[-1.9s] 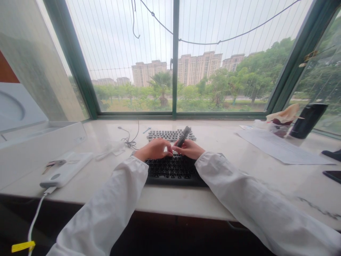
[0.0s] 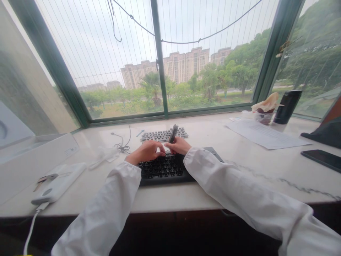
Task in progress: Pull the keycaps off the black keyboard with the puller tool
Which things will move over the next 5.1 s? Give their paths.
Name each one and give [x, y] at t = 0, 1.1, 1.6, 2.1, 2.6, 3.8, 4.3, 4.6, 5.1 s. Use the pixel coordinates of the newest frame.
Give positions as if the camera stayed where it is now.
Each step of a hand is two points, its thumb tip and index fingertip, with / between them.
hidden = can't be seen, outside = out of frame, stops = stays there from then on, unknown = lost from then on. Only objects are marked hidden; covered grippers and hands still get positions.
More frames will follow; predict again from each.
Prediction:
dark gray keycap puller tool: [173, 136] [175, 141] [176, 143] [175, 143] [185, 128] [154, 133] [154, 136] stops
left hand: [163, 154]/[164, 155] [163, 154]/[164, 153] [161, 154]/[166, 149] [162, 154]/[165, 152] [164, 155]/[165, 155] [164, 139]/[165, 140] [163, 146]/[162, 146] [162, 147]/[159, 147] [161, 147]/[158, 149]
right hand: [165, 146]/[171, 151] [168, 153]/[163, 145] [170, 157]/[162, 147] [168, 155]/[161, 146] [175, 125]/[172, 134] [165, 143]/[165, 149] [164, 148]/[165, 150] [164, 156]/[163, 154] [165, 156]/[164, 155]

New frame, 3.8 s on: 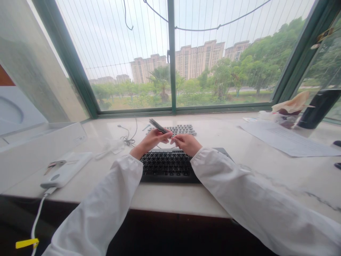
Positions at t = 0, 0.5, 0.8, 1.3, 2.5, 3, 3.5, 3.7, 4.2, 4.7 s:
dark gray keycap puller tool: [161, 128] [161, 131] [159, 133] [159, 133] [160, 133] [156, 133] stops
left hand: [172, 135]/[172, 136] [170, 142]/[168, 142] [168, 143]/[165, 143] [168, 143]/[165, 145] [169, 145]/[165, 147] [169, 142]/[167, 146] [167, 144]/[165, 149] stops
right hand: [172, 140]/[171, 145] [171, 144]/[171, 146] [170, 153]/[169, 151] stops

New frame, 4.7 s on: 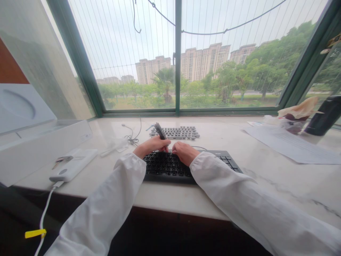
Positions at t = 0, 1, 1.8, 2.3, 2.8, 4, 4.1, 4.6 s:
dark gray keycap puller tool: [161, 134] [163, 133] [166, 134] [165, 134] [164, 133] [167, 137] [167, 139] [167, 140]
right hand: [174, 152]/[173, 152] [176, 148]/[177, 149] [173, 152]/[174, 152] [173, 152]/[174, 152] [177, 147]/[175, 149] [179, 147]/[179, 149] [179, 147]/[179, 149] [176, 149]/[177, 150]

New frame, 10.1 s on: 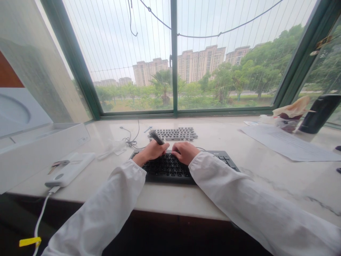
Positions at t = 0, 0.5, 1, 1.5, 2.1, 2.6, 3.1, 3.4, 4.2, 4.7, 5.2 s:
left hand: [167, 146]/[162, 153] [167, 147]/[162, 154] [167, 146]/[162, 152] [166, 147]/[161, 152] [166, 146]/[161, 151] [168, 146]/[163, 152] [170, 145]/[167, 152] [169, 143]/[166, 152] [176, 142]/[176, 137] [170, 136]/[170, 134] [162, 137]/[160, 137]

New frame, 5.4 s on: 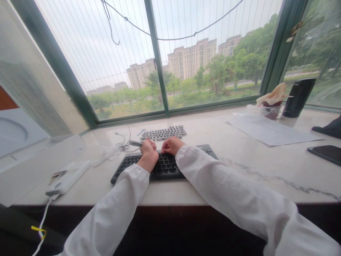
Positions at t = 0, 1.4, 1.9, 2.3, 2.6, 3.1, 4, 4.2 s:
dark gray keycap puller tool: [140, 144] [159, 131] [143, 135] [143, 133] [144, 132] [145, 130] [146, 132] [141, 135]
left hand: [151, 140]/[148, 139] [164, 130]/[165, 129] [152, 132]/[151, 131] [153, 128]/[153, 127] [155, 128]/[155, 127] [156, 128]/[158, 133] [160, 134]/[159, 138] [153, 137]/[154, 142]

